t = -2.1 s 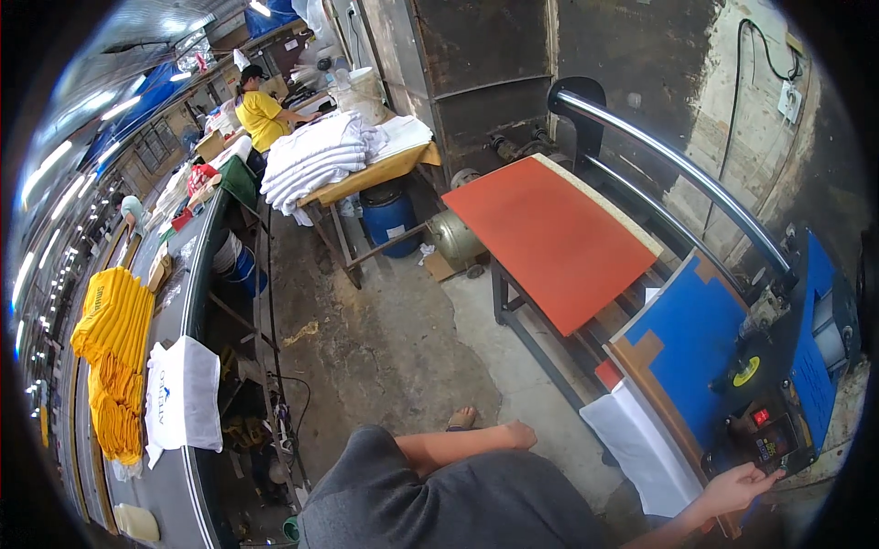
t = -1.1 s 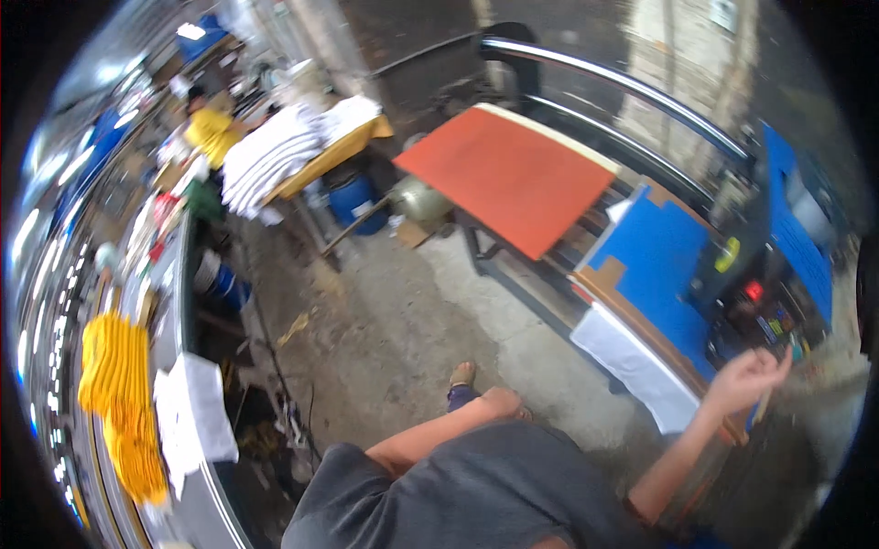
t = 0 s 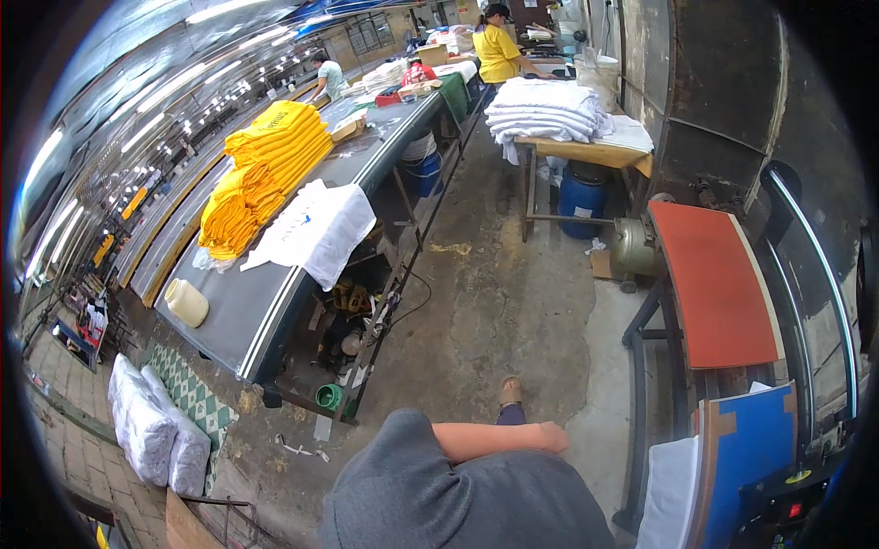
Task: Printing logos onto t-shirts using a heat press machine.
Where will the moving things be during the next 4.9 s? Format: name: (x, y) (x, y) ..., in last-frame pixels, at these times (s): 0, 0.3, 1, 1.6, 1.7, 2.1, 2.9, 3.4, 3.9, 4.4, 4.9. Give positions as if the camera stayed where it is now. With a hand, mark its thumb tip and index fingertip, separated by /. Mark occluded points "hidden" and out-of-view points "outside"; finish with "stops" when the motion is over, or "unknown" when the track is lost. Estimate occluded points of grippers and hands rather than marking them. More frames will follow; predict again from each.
white ATENEO t-shirt: (669, 491) (669, 491) (669, 491) (669, 491) (669, 491) (669, 491) (669, 491) (677, 517) (576, 350) (456, 236) (374, 219)
left hand: (559, 453)/(558, 449) (633, 403)/(657, 370) outside outside outside outside (702, 413)/(704, 416) (682, 463)/(672, 465) (517, 278)/(524, 287) (360, 248)/(368, 254) (282, 234)/(289, 240)

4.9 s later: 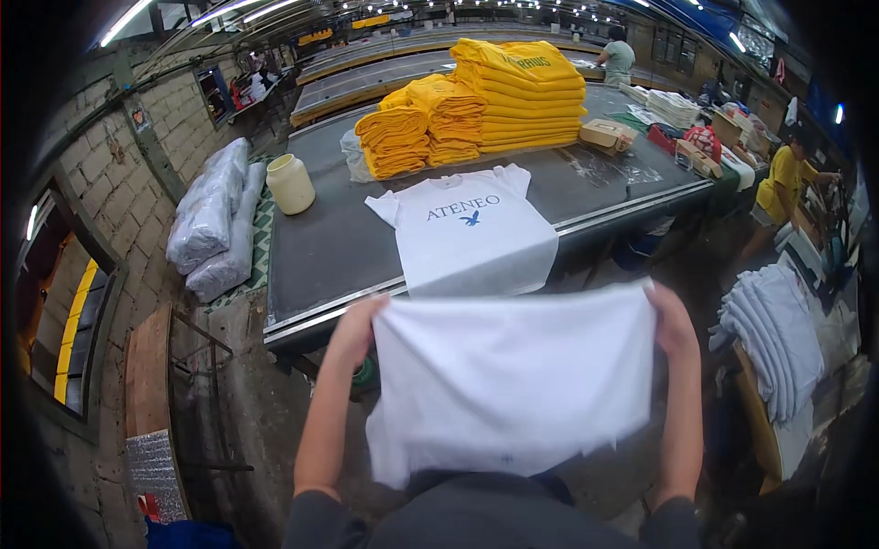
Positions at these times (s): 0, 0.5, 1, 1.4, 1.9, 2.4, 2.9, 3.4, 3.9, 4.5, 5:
white ATENEO t-shirt: (511, 377) (473, 159) (467, 235) (466, 234) (462, 244) (463, 232) (468, 219) (474, 201) (471, 77) (481, 207) (474, 218)
left hand: (380, 289)/(388, 299) (377, 187)/(379, 195) (402, 272)/(407, 282) (399, 218)/(405, 225) (362, 245)/(339, 250) (404, 234)/(391, 240) (407, 201)/(419, 206) (418, 176)/(425, 186) (381, 56)/(375, 54) (419, 225)/(423, 223) (415, 220)/(395, 219)
right hand: (650, 284)/(639, 281) (571, 154)/(570, 159) (552, 242)/(558, 247) (537, 220)/(542, 224) (525, 211)/(537, 211) (514, 207)/(527, 199) (517, 179)/(510, 186) (521, 157)/(518, 162) (557, 50)/(557, 45) (548, 212)/(542, 211) (530, 213)/(547, 212)

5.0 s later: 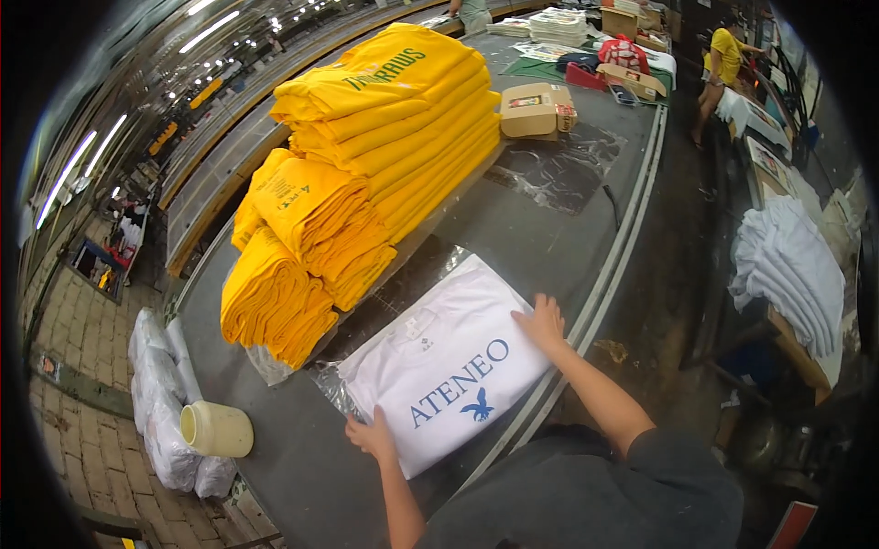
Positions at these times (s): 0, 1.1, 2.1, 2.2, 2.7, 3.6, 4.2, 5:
white ATENEO t-shirt: (446, 364) (522, 353) (676, 253) (672, 245) (531, 105) (503, 131) (506, 121) (506, 121)
left hand: (379, 409)/(355, 415) (469, 320)/(485, 311) (670, 161)/(667, 170) (664, 155)/(661, 164) (537, 76)/(533, 80) (582, 129)/(574, 125) (761, 228)/(763, 229) (806, 252)/(798, 264)
right hand: (514, 318)/(534, 300) (654, 326)/(644, 317) (772, 217)/(764, 214) (767, 204)/(759, 202) (627, 40)/(625, 33) (778, 241)/(795, 230) (791, 259)/(794, 252) (811, 330)/(807, 328)

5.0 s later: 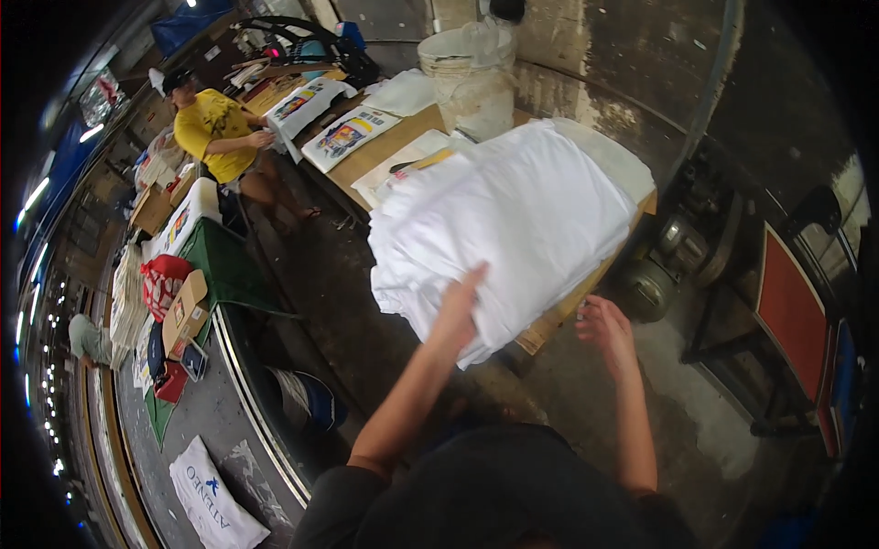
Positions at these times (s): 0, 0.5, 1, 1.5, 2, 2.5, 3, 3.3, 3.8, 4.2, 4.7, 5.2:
white ATENEO t-shirt: hidden hidden hidden hidden hidden (527, 249) (527, 249) (527, 249) (527, 249) (526, 250) (519, 240) (481, 233)
pile of white t-shirts: (501, 233) (490, 243) (495, 245) (488, 245) (508, 253) (491, 297) (490, 286) (491, 286) (564, 259) stops
left hand: (479, 266)/(486, 273) (446, 259)/(465, 259) (402, 271)/(426, 261) (410, 283)/(424, 280) (411, 286)/(428, 290) (415, 224)/(415, 229) (545, 329)/(550, 306) (606, 335)/(610, 322) (419, 232)/(411, 214) (473, 295)/(475, 282) (463, 314)/(467, 298) (330, 201)/(341, 192)
right hand: (601, 308)/(589, 305) (549, 270)/(557, 282) (552, 284)/(578, 265) (434, 282)/(451, 233) (594, 260)/(604, 250) (584, 412)/(590, 405) (586, 407)/(602, 397) (574, 412)/(584, 401) (548, 383)/(565, 385) (614, 320)/(608, 308) (604, 232)/(617, 236) (573, 314)/(583, 309)

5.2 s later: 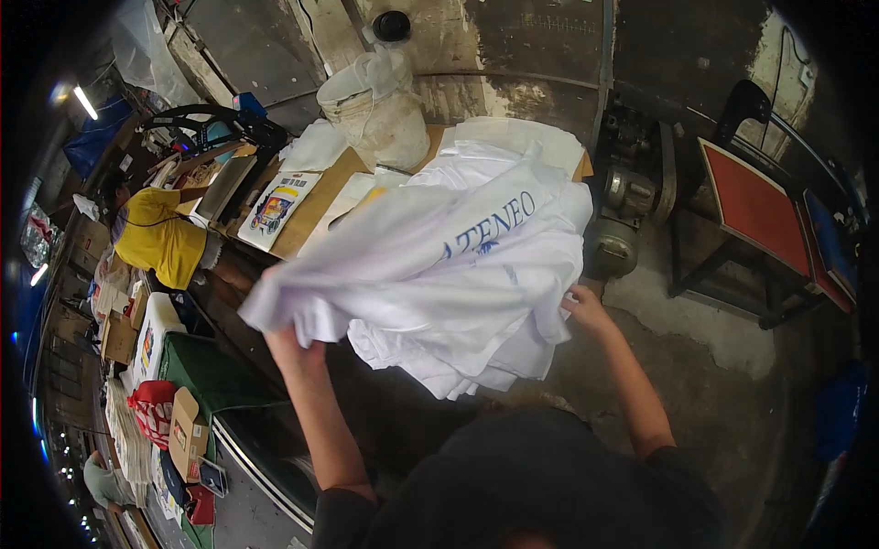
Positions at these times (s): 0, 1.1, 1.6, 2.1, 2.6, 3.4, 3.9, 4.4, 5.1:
white ATENEO t-shirt: (439, 261) (537, 234) (652, 265) (730, 354) (753, 335) (750, 259) (712, 225) (708, 239) (703, 241)
left hand: (284, 285)/(291, 272) (391, 229)/(392, 216) (540, 70)/(544, 38) (729, 216)/(741, 212) (737, 198)/(745, 193) (734, 146)/(730, 139) (720, 209)/(714, 206) (723, 230)/(720, 224) (740, 216)/(734, 201)
right hand: (555, 301)/(561, 292) (726, 166)/(719, 133) unknown

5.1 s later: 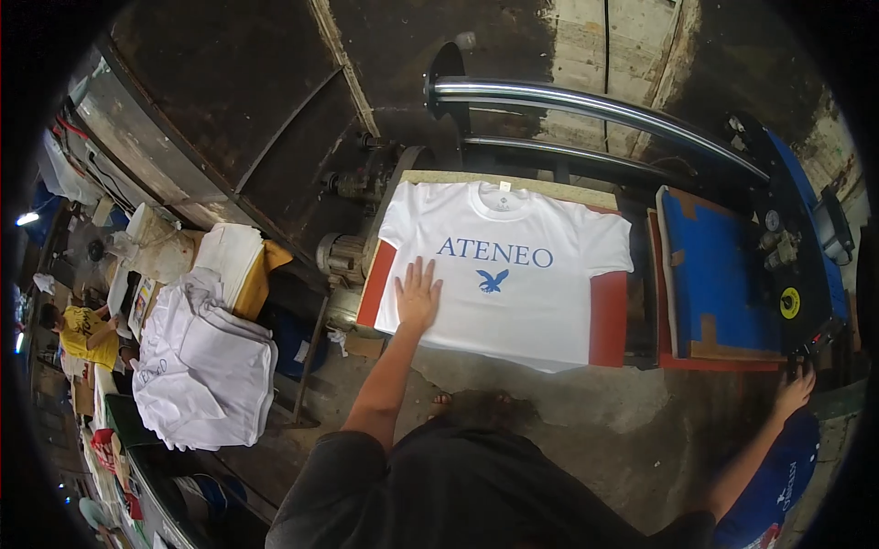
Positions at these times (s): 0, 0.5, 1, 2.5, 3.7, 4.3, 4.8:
blue sliding heat press head: (755, 268) (744, 261) (669, 246) (506, 189) (506, 189) (506, 189) hidden
left hand: (441, 284)/(432, 262) (416, 295)/(404, 272) (405, 323)/(396, 298) (377, 422)/(378, 422) (596, 430)/(591, 428) (757, 421)/(755, 420) (805, 429)/(806, 427)
right hand: (790, 377)/(802, 364) (781, 375)/(791, 361) (726, 365)/(723, 369) (509, 332)/(569, 302) (695, 483)/(700, 471) (758, 489)/(761, 481) (780, 509)/(783, 503)

